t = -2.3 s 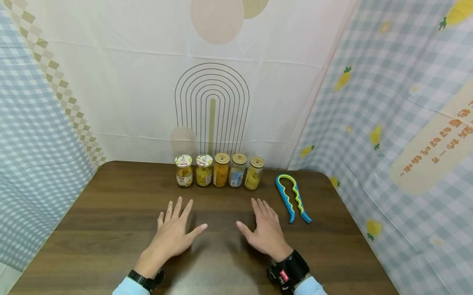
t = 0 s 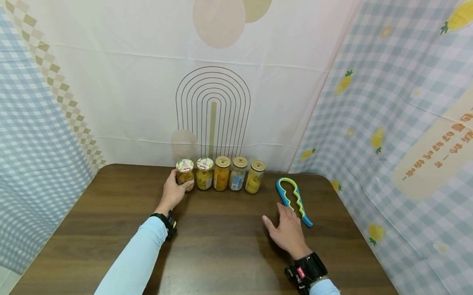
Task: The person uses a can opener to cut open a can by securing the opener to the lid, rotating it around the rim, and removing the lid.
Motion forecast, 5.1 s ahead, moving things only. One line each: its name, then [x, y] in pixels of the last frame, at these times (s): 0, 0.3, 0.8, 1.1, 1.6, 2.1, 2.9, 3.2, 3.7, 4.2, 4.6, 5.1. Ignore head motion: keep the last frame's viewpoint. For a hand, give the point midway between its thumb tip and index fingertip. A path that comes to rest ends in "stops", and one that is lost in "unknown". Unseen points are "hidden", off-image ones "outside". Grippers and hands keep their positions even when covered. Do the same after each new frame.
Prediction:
glass jar of yellow fruit: [186, 177] [185, 177] [184, 180] [184, 184] [187, 200] [193, 210] [193, 212] [195, 212] [197, 213] [204, 214] [212, 216] [221, 214]
white patterned jar lid: [185, 166] [185, 165] [182, 169] [182, 171] [186, 185] [192, 195] [193, 197] [194, 198] [197, 198] [204, 199] [214, 201] [227, 200]
blue and green jar opener: [293, 200] [293, 200] [293, 200] [293, 200] [292, 199] [292, 200] [291, 200] [292, 200] [293, 196] [283, 190] [261, 194] [233, 200]
left hand: [188, 174] [189, 174] [188, 176] [188, 179] [190, 194] [198, 204] [198, 205] [199, 206] [201, 205] [209, 207] [217, 208] [228, 210]
right hand: [272, 209] [272, 209] [275, 206] [282, 203] [291, 207] [294, 211] [295, 216] [296, 213] [299, 212] [291, 215] [275, 221] [253, 225]

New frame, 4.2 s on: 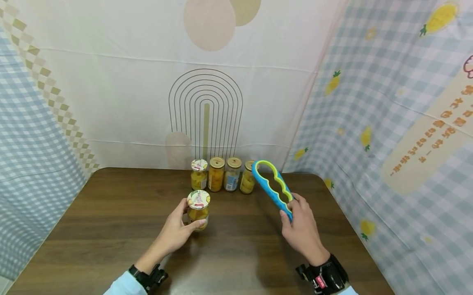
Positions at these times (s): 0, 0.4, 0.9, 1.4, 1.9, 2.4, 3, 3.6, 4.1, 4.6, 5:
glass jar of yellow fruit: [199, 214] [207, 215] [216, 214] [215, 214] [214, 216] [215, 218] [214, 221] [212, 224] [210, 229] stops
white patterned jar lid: [199, 199] [208, 200] [221, 199] [221, 199] [221, 200] [222, 203] [220, 206] [220, 210] [218, 216] stops
blue and green jar opener: [276, 188] [254, 192] [227, 199] [222, 199] [221, 200] [221, 203] [218, 206] [217, 209] [214, 216] stops
left hand: [203, 207] [211, 208] [222, 209] [222, 209] [221, 208] [223, 211] [221, 212] [219, 214] [222, 222] [220, 223] [218, 221]
right hand: [285, 213] [269, 219] [247, 223] [241, 223] [237, 210] [237, 212] stops

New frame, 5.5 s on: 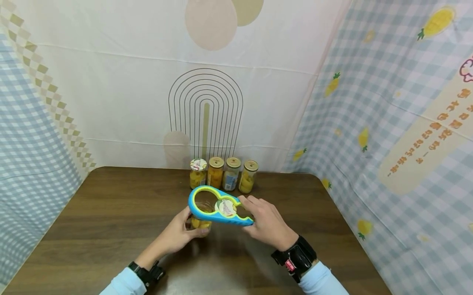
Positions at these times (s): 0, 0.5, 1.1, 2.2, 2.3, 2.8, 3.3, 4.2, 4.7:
glass jar of yellow fruit: [201, 219] [187, 212] [177, 205] [171, 183] [171, 180] [174, 175] stops
left hand: [209, 217] [196, 210] [183, 202] [176, 180] [176, 178] [179, 173] stops

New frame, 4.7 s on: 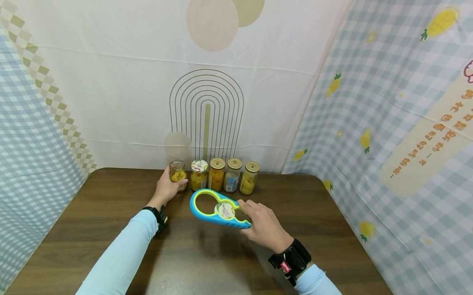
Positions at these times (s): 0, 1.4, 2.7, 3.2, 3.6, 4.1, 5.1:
left hand: [182, 172] [192, 204] [210, 201] [214, 204] [221, 204] stops

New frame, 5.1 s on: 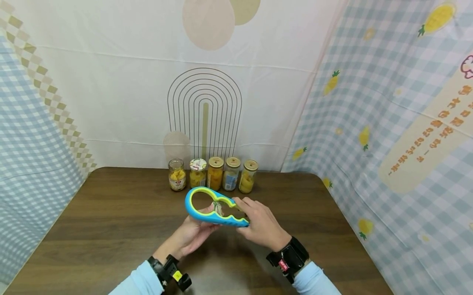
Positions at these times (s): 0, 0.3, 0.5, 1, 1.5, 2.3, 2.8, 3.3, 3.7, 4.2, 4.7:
white patterned jar lid: [216, 211] [203, 209] [194, 213] [183, 218] [176, 213] [175, 202] stops
blue and green jar opener: [220, 208] [225, 206] [230, 206] [231, 205] [233, 205] [233, 204] [232, 204] [234, 203] [236, 201] stops
left hand: [220, 205] [210, 209] [201, 210] [191, 216] [180, 215] [179, 203] [178, 203] [178, 202] [187, 204] stops
right hand: [235, 212] [241, 212] [245, 211] [248, 211] [249, 210] [249, 210] [248, 210] [249, 209] [251, 207] stops

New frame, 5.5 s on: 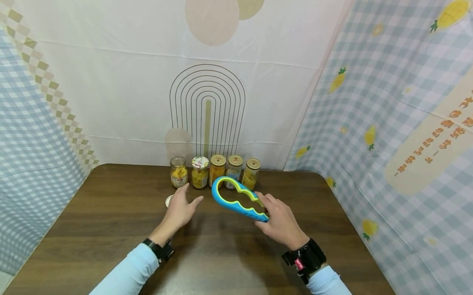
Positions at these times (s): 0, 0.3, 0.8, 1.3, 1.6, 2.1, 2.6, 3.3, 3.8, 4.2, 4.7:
blue and green jar opener: [241, 200] [242, 200] [242, 201] [241, 200] [241, 201] [241, 201] [240, 198] [238, 198] [230, 198] [226, 198] [225, 197]
fruit jar with patterned lid: [200, 173] [200, 173] [200, 172] [201, 173] [201, 173] [201, 175] [200, 189] [206, 209] [216, 208] [220, 207] [222, 207]
left hand: [196, 189] [198, 176] [200, 167] [202, 168] [202, 168] [203, 171] [206, 184] [213, 204] [223, 205] [226, 204] [228, 203]
right hand: [256, 207] [257, 207] [257, 208] [255, 207] [256, 207] [256, 207] [256, 205] [254, 204] [248, 204] [244, 203] [242, 203]

